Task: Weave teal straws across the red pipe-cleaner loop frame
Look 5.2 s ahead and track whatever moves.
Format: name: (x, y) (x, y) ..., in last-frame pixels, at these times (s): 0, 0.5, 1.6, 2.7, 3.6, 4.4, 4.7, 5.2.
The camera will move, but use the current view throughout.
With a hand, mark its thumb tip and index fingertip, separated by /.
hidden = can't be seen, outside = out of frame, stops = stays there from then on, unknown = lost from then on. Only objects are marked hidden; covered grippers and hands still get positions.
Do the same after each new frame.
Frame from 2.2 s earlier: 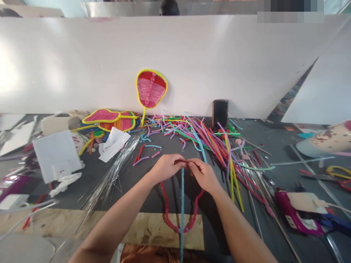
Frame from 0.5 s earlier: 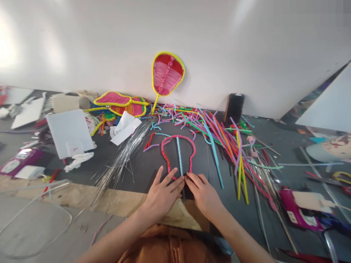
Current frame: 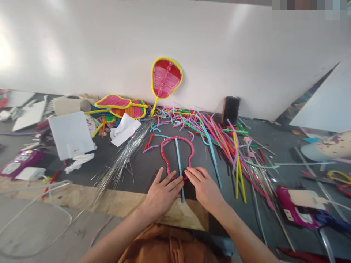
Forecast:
red pipe-cleaner loop frame with teal stem: (178, 159) (178, 159) (180, 147) (192, 141) (190, 141) (181, 150) stops
left hand: (181, 194)/(185, 183) (181, 194)/(185, 183) (192, 165)/(190, 166) (194, 164)/(189, 164) (192, 161)/(187, 160) (186, 178)/(188, 181) (178, 196)/(181, 201) (174, 207)/(172, 214)
right hand: (197, 181)/(184, 171) (197, 178)/(184, 168) (194, 159)/(191, 160) (206, 154)/(203, 154) (195, 162)/(194, 159) (187, 177)/(190, 181) (183, 194)/(186, 196) (179, 208)/(182, 213)

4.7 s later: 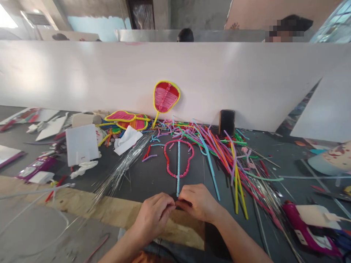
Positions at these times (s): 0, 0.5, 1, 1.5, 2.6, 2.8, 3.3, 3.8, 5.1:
red pipe-cleaner loop frame with teal stem: (179, 160) (179, 160) (179, 160) (179, 160) (179, 160) (179, 160) (179, 160) (179, 158) (177, 177)
left hand: (172, 204)/(174, 210) (166, 213)/(164, 223) (160, 219)/(169, 224) (160, 237)/(157, 241) (127, 159)/(138, 159) (146, 166)/(159, 163) (166, 165)/(172, 158) (162, 161)/(168, 160) (175, 198)/(169, 196)
right hand: (176, 202)/(180, 205) (171, 215)/(175, 222) (169, 217)/(171, 223) (159, 235)/(170, 241) (190, 212)/(188, 216) (192, 212)/(189, 214) (239, 194)/(235, 189) (238, 158)/(242, 154) (214, 163)/(214, 157)

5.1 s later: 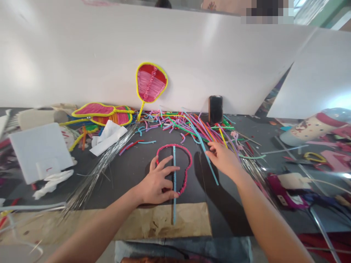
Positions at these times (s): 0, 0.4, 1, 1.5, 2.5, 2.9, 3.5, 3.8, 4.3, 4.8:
red pipe-cleaner loop frame with teal stem: (174, 172) (174, 176) (176, 175) (176, 175) (176, 175) (176, 175) (177, 191) (180, 196) (181, 201) (189, 179)
long teal pipe cleaner: (196, 129) (203, 134) (224, 125) (208, 148) stops
left hand: (177, 195)/(169, 194) (164, 164)/(167, 162) (176, 181)/(179, 164) (176, 185)/(180, 164) (175, 184)/(177, 162) (181, 191)/(181, 168) (171, 160)/(175, 156) (177, 162)/(180, 162) (178, 165)/(181, 167) (172, 152)/(176, 152)
right hand: (209, 152)/(208, 145) (220, 150)/(216, 143) (238, 145)/(235, 139) (220, 148)/(216, 147) (226, 150)/(224, 145) (200, 158)/(195, 153) (190, 162)/(183, 158) (186, 164)/(181, 160) (184, 165)/(181, 167) (196, 154)/(194, 153)

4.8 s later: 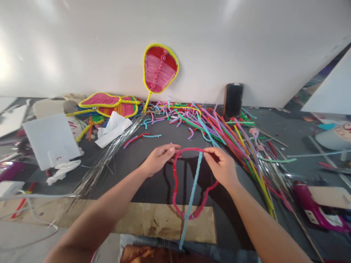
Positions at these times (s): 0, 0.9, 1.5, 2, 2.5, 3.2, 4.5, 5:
red pipe-cleaner loop frame with teal stem: (194, 183) (199, 176) (177, 146) (189, 144) (187, 147) (185, 146) (188, 148) (189, 150)
yellow-rimmed pink and red fan with beads: (161, 69) (161, 69) (161, 69) (161, 69) (161, 69) (154, 61) (134, 60) (134, 60)
left hand: (176, 149)/(181, 149) (189, 170)/(185, 170) (168, 144)/(166, 145) (174, 152)/(178, 144) (160, 123)/(158, 113) (142, 81)/(144, 84) unknown
right hand: (205, 153)/(203, 152) (190, 163)/(186, 162) (197, 156)/(195, 149) (198, 154)/(195, 150) (198, 154)/(195, 152) (197, 153)/(194, 152) (200, 155)/(197, 152) (203, 162)/(198, 156)

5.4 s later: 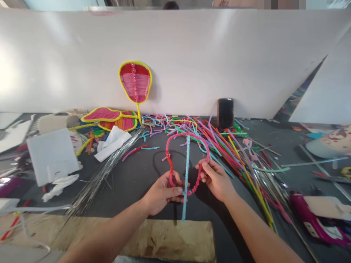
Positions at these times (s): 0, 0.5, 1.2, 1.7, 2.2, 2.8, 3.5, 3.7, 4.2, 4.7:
red pipe-cleaner loop frame with teal stem: (187, 164) (185, 163) (194, 166) (184, 197) (182, 203) (186, 216) (184, 220) (182, 217) (181, 206) (183, 196)
left hand: (184, 190)/(179, 181) (187, 190)/(183, 179) (194, 200)/(188, 189) (168, 164)/(175, 164) (175, 170)/(176, 169) (179, 179)/(181, 178) (178, 177)/(179, 183) (178, 175)/(178, 180) (181, 168)/(180, 171) (185, 194)/(186, 173)
right hand: (202, 163)/(200, 164) (202, 163)/(200, 163) (202, 165)/(198, 161) (183, 190)/(181, 195) (181, 197)/(174, 181) (187, 178)/(183, 175) (184, 180)/(180, 180) (190, 173)/(185, 173) (194, 176)/(190, 176) (196, 172)/(193, 167)

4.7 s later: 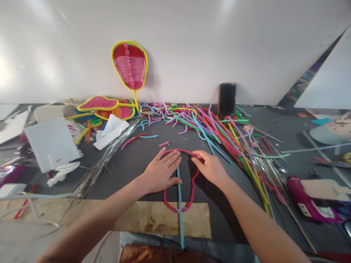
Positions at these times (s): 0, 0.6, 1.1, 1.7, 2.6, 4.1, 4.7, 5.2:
left hand: (182, 179)/(183, 160) (183, 184)/(184, 161) (183, 183)/(183, 161) (184, 183)/(183, 161) (184, 183)/(184, 161) (177, 235)/(189, 215) stops
right hand: (193, 158)/(191, 154) (196, 173)/(187, 174) (198, 176)/(192, 180) (202, 177)/(193, 180) (198, 202)/(188, 200) (204, 181)/(196, 178) (199, 175)/(193, 177) (201, 177)/(193, 177)

